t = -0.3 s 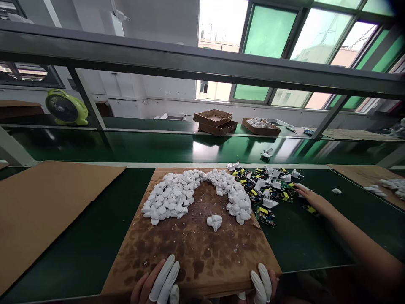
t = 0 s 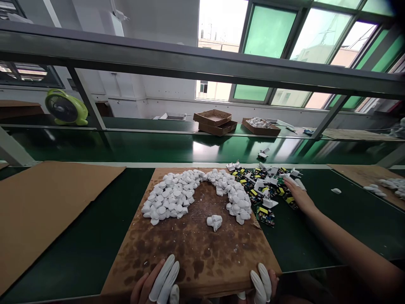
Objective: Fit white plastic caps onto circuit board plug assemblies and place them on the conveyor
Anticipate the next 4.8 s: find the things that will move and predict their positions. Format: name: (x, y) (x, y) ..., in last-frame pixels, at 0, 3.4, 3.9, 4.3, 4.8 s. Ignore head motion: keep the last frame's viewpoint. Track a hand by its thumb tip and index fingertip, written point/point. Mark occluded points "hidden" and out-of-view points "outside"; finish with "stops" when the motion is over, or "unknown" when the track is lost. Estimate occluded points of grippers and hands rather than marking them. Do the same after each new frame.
green circuit board with white plug: hidden hidden hidden (272, 180) (205, 166)
right hand: (288, 192)/(279, 184) (331, 213)/(326, 220) (268, 222)/(262, 211) (269, 194)/(265, 177) (218, 173)/(214, 169)

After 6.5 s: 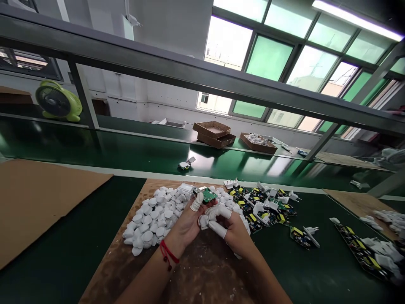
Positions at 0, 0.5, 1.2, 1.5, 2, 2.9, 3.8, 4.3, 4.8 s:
green circuit board with white plug: (207, 196) (205, 195) (206, 197) (212, 203) (211, 210) (213, 220) (210, 222) (209, 222) (212, 215)
white plastic cap: (204, 221) (214, 206) (224, 200) (226, 207) (222, 213) (223, 224) (218, 229) (217, 229) (222, 223)
left hand: (206, 192)/(208, 195) (207, 195)/(205, 195) (219, 205)/(214, 200) (226, 221)/(222, 212) (227, 229)/(226, 201) (221, 244)/(230, 209) (213, 246)/(226, 216) (214, 251)/(226, 213) (228, 242)/(231, 206)
right hand: (208, 224)/(210, 225) (218, 210)/(215, 210) (229, 201)/(228, 195) (224, 211)/(226, 200) (223, 212)/(220, 204) (223, 224)/(214, 199) unknown

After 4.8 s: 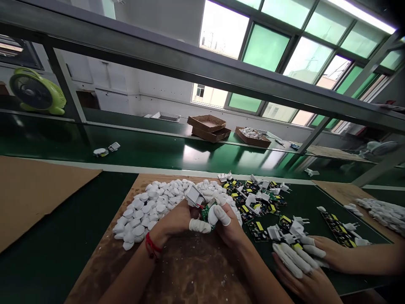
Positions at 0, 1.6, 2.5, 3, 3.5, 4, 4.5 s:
green circuit board with white plug: (204, 208) (196, 190) (188, 185) (189, 188) (192, 189) (190, 187) (201, 207)
white plastic cap: (213, 215) (205, 196) (194, 187) (196, 188) (197, 189) (197, 188) hidden
white plastic cap: hidden hidden (202, 208) (204, 201) (207, 198) (207, 202) (211, 205)
left hand: (218, 234)/(222, 199) (211, 210)/(209, 188) (194, 184)/(197, 184) (193, 180)/(201, 183) (194, 183)/(199, 179) (201, 186)/(201, 186) (206, 227)/(205, 208)
right hand: (217, 205)/(205, 190) (216, 199)/(206, 190) (202, 211)/(202, 203) (204, 204)/(204, 204) (209, 199)/(206, 195) (211, 200)/(212, 203) (224, 192)/(223, 187)

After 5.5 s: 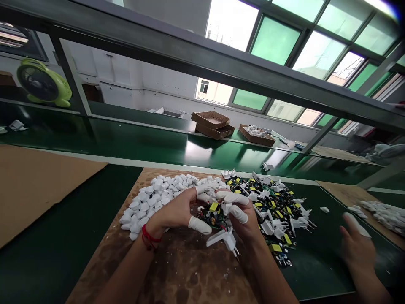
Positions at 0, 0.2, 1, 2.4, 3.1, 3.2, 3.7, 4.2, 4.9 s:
green circuit board with white plug: (216, 220) (221, 222) (227, 231) (224, 240) (222, 211) (222, 213) (220, 209) (176, 171) (157, 163)
white plastic cap: (227, 209) (228, 211) hidden (233, 233) (228, 204) (228, 206) (226, 203) hidden hidden
left hand: (210, 232)/(221, 188) (217, 234)/(221, 181) (217, 242)/(221, 183) (219, 262)/(231, 191) (223, 225)/(224, 182) (223, 227)/(226, 186) (223, 225)/(221, 178) (172, 168)/(181, 157) (144, 156)/(152, 145)
right hand: (231, 209)/(222, 203) (231, 211)/(225, 209) (236, 224)/(224, 223) (238, 227)/(228, 225) (234, 199)/(223, 199) (237, 197)/(223, 200) (240, 194)/(227, 192) (255, 184)/(240, 182) (254, 184)/(239, 189)

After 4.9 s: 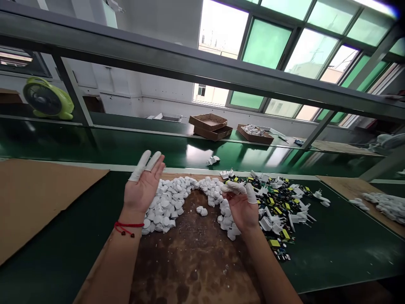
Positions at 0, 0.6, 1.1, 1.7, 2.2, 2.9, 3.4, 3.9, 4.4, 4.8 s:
green circuit board with white plug: (155, 167) (143, 162) stops
green circuit board with white plug: hidden hidden hidden hidden hidden hidden (258, 181) (204, 200) (181, 175) (182, 176)
left hand: (142, 161)/(150, 150) (176, 171)/(178, 163) (183, 175)/(183, 165) (189, 179)/(189, 169) (190, 180)/(190, 169) (186, 179)/(185, 172) (196, 185)/(193, 175) (207, 190)/(213, 196) (177, 174)/(184, 169) (178, 174)/(187, 171)
right hand: (247, 182)/(233, 187) (251, 180)/(248, 179) (251, 196)/(248, 191) (246, 199)/(244, 195) (246, 199)/(246, 197) (254, 188)/(248, 186) (260, 179)/(252, 172) (232, 184)/(228, 179) (204, 216)/(202, 215) (204, 218)/(198, 217)

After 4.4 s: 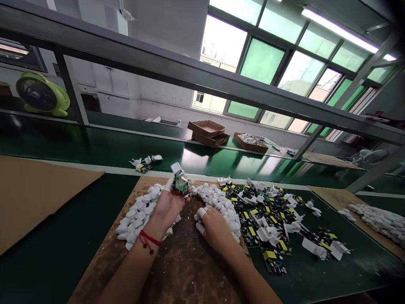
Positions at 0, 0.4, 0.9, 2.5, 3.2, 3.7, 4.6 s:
green circuit board with white plug: (180, 181) (182, 182) (187, 185) (203, 209) stops
white plastic cap: hidden hidden (209, 207) hidden (213, 213) (213, 212) (212, 216)
left hand: (177, 180)/(184, 175) (177, 180)/(187, 177) (188, 184)/(188, 183) (211, 230)/(218, 199) (214, 229)/(219, 197) (215, 230)/(220, 199) (210, 230)/(219, 202)
right hand: (201, 224)/(199, 223) (201, 226)/(195, 225) (209, 203)/(209, 196) unknown

